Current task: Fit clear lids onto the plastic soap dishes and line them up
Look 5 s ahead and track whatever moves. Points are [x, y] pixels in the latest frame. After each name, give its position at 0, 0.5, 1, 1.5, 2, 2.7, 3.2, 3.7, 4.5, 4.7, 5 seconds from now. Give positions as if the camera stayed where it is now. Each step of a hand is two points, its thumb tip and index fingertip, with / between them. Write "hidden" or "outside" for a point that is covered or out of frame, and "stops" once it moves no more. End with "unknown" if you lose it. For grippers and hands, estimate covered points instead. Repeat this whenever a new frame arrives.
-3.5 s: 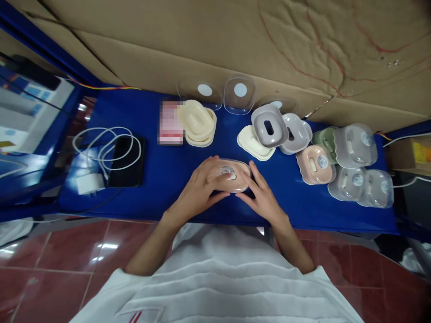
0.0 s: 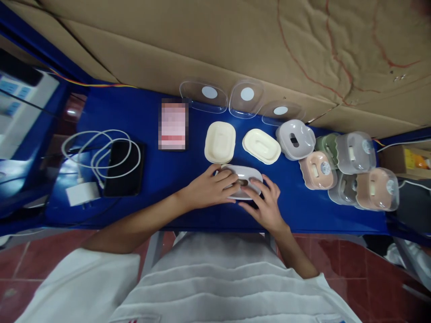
grey soap dish: [242, 181] [241, 178] [239, 182] [238, 181] [243, 185] [249, 184] [249, 179] [249, 179] [382, 194] [293, 188] [299, 187]
clear lid with sticker: [246, 99] [246, 99] [246, 99] [252, 140] [244, 183] [250, 182] [250, 178] [250, 178] [387, 195] [295, 187] [301, 187]
left hand: [234, 198]/[238, 184] [228, 191]/[232, 182] [230, 194]/[230, 186] [229, 193]/[239, 182] [232, 194]/[243, 175] [235, 194]/[250, 174] [234, 187]/[245, 174] [233, 187]/[243, 173] [227, 172]/[232, 166] [225, 169]/[231, 163] [222, 166]/[225, 154]
right hand: [244, 200]/[243, 189] [244, 196]/[242, 186] [254, 140]/[254, 118] [262, 137]/[262, 138] [244, 207]/[248, 185] [252, 199]/[255, 188] [249, 198]/[259, 179] [249, 198]/[256, 179] [338, 205]/[399, 204] [287, 204]/[305, 189] [290, 201]/[308, 188]

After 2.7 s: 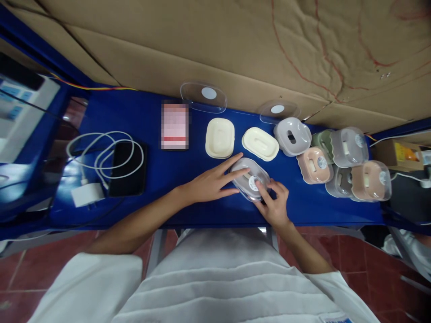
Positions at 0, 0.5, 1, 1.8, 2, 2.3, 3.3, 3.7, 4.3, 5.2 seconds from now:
cream soap dish base: [260, 144] [260, 144] [260, 144] [260, 144] [260, 144] [260, 144] [243, 162] hidden hidden hidden
grey soap dish: [250, 179] [250, 175] [250, 175] [375, 184] [292, 183] [298, 182] stops
grey soap dish: [293, 136] [293, 136] [293, 136] [293, 136] [293, 136] [293, 136] [281, 133] [242, 157] [237, 162] [234, 165]
clear lid with sticker: [251, 179] [251, 174] [250, 174] [379, 183] [294, 182] [300, 181] stops
clear lid with sticker: [204, 97] [204, 97] [204, 97] [204, 97] [204, 97] [204, 97] [204, 97] [204, 97] [206, 98] [233, 162]
left hand: [236, 190]/[250, 170] [236, 183]/[246, 170] [235, 184]/[244, 170] [228, 169]/[233, 163] [226, 167]/[231, 161] [223, 164]/[225, 152] [229, 177]/[232, 174] [225, 170]/[233, 165] [195, 101]/[192, 81] [224, 182]/[232, 155]
right hand: [253, 195]/[256, 183] [251, 194]/[260, 174] [250, 194]/[257, 174] [335, 197]/[389, 192] [287, 198]/[303, 183] [289, 195]/[306, 181] [277, 148]/[276, 136] [239, 174]/[232, 163] [237, 181]/[229, 169] [246, 176]/[240, 159]

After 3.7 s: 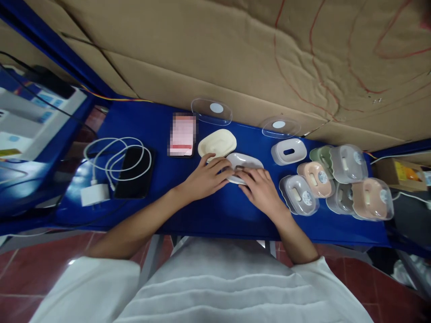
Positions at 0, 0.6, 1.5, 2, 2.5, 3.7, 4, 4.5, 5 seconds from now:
cream soap dish base: [218, 144] [218, 144] [218, 144] [218, 144] [218, 144] [232, 178] [220, 165] hidden hidden
grey soap dish: [244, 168] [238, 171] [235, 174] [236, 169] [237, 168] [239, 132] stops
grey soap dish: [289, 152] [289, 152] [289, 152] [289, 152] [289, 152] [292, 152] [258, 164] [235, 168] [232, 168]
clear lid with sticker: [211, 111] [214, 112] [235, 172] [237, 168] [238, 167] [240, 130] stops
clear lid with sticker: [279, 127] [279, 127] [279, 127] [279, 127] [279, 127] [279, 127] [279, 127] [279, 127] [274, 142]
left hand: [227, 179]/[235, 175] [203, 114]/[203, 97] [225, 191]/[234, 165] [225, 182]/[233, 165] [226, 181]/[233, 163] [219, 189]/[221, 191] [207, 177]/[210, 178] [221, 179]/[236, 170] [223, 181]/[224, 175]
right hand: [240, 184]/[234, 172] [238, 191]/[230, 178] [246, 186]/[242, 169] [245, 185]/[238, 169] [244, 184]/[236, 170] [272, 158]/[282, 147] [252, 174]/[251, 155] [235, 185]/[227, 174] [263, 154]/[264, 146]

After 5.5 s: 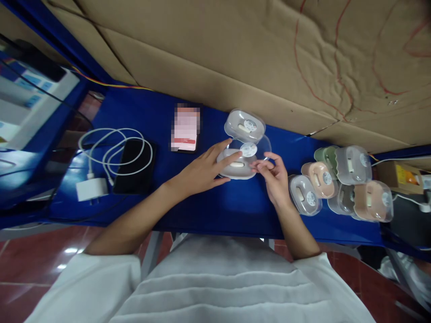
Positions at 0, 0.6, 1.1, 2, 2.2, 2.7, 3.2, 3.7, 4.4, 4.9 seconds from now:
grey soap dish: [305, 195] [305, 195] [305, 195] [301, 197] [285, 191] [282, 165] [279, 185] [291, 183] [308, 200] [308, 200]
grey soap dish: [244, 127] [244, 127] [244, 127] [244, 127] [244, 127] [244, 127] [244, 127] [244, 127] [244, 127] [251, 139]
grey soap dish: [238, 165] [236, 161] [237, 161] [233, 170] [234, 176] [237, 180] [238, 174] [242, 176] [237, 177] [237, 175]
clear lid with sticker: [306, 195] [306, 195] [306, 195] [303, 198] [289, 195] [292, 176] [328, 195] stops
clear lid with sticker: [246, 125] [246, 125] [246, 125] [246, 125] [246, 125] [246, 125] [246, 125] [246, 125] [258, 125] [292, 147]
clear lid with sticker: [252, 151] [236, 159] [238, 159] [235, 167] [235, 170] [234, 151] stops
left hand: [228, 176]/[242, 154] [226, 174]/[236, 151] [231, 175]/[241, 152] [227, 183]/[230, 162] [231, 184]/[231, 162] [237, 187]/[235, 174] [240, 182]/[238, 175] [239, 186]/[245, 183] [236, 186]/[240, 180] [233, 187]/[238, 180]
right hand: [262, 164]/[267, 154] [244, 175]/[244, 158] [238, 179]/[243, 153] [292, 200]/[305, 186] [279, 194]/[281, 180] [272, 160]/[270, 147] [276, 168]/[273, 157] [283, 170]/[278, 158] [271, 131]/[267, 117] [253, 142]/[245, 135]

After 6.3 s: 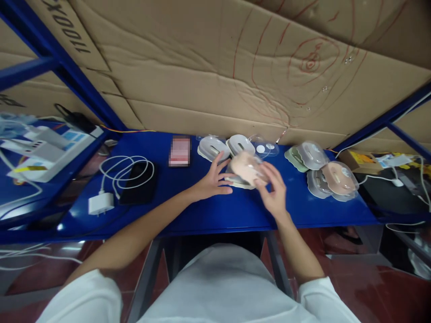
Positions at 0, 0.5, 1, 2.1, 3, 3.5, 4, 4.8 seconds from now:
pink soap dish: [249, 169] [216, 158] [240, 131] [249, 141] stops
clear lid with sticker: [251, 166] [240, 142] hidden hidden hidden hidden hidden hidden
cream soap dish base: hidden hidden [215, 157] [215, 129] stops
grey soap dish: [313, 156] [313, 156] [313, 156] [315, 156] [228, 156] [217, 153] [214, 141] [235, 130]
clear lid with sticker: [315, 153] [315, 153] [315, 153] [316, 154] [230, 153] [241, 140] hidden hidden
cream soap dish base: hidden hidden hidden hidden hidden hidden [211, 158] [214, 130]
left hand: [231, 189]/[223, 152] [218, 166]/[206, 146] [215, 163]/[204, 142] [215, 160]/[210, 146] [218, 171]/[214, 145] [212, 159]/[207, 143] [205, 154]/[199, 139] [196, 148]/[192, 132]
right hand: [257, 181]/[258, 166] [238, 146]/[235, 136] [245, 145]/[239, 142] [276, 143]/[283, 132] [240, 161]/[238, 150] [231, 136]/[229, 130] [211, 150]/[203, 143] [222, 143]/[216, 139]

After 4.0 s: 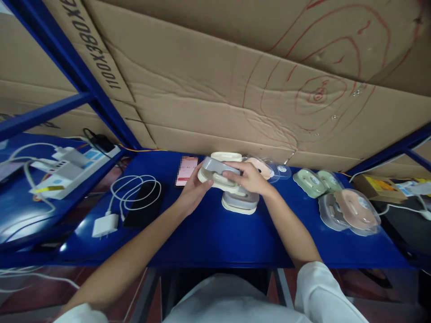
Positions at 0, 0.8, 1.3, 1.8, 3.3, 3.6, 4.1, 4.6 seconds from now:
grey soap dish: [222, 168] [244, 157] stops
cream soap dish base: [219, 182] [224, 156] [250, 150] stops
green soap dish: [309, 182] [309, 182] [309, 182] [307, 184] [222, 182] [222, 181] [219, 180] [290, 146]
clear lid with sticker: [310, 179] [310, 179] [310, 179] [309, 181] [277, 160] [277, 163] [279, 171] [279, 171]
left hand: [212, 179]/[208, 162] [205, 174]/[202, 156] [209, 174]/[209, 164] [219, 185]/[222, 178] [216, 183]/[215, 169] [216, 182]/[215, 170] [214, 184]/[217, 170] [214, 186]/[209, 165]
right hand: [219, 177]/[211, 169] [230, 169]/[225, 164] [257, 155]/[254, 147] [292, 175]/[303, 168] [268, 163]/[274, 145] [269, 167]/[273, 153] [221, 192]/[219, 181] [286, 157]/[281, 148]

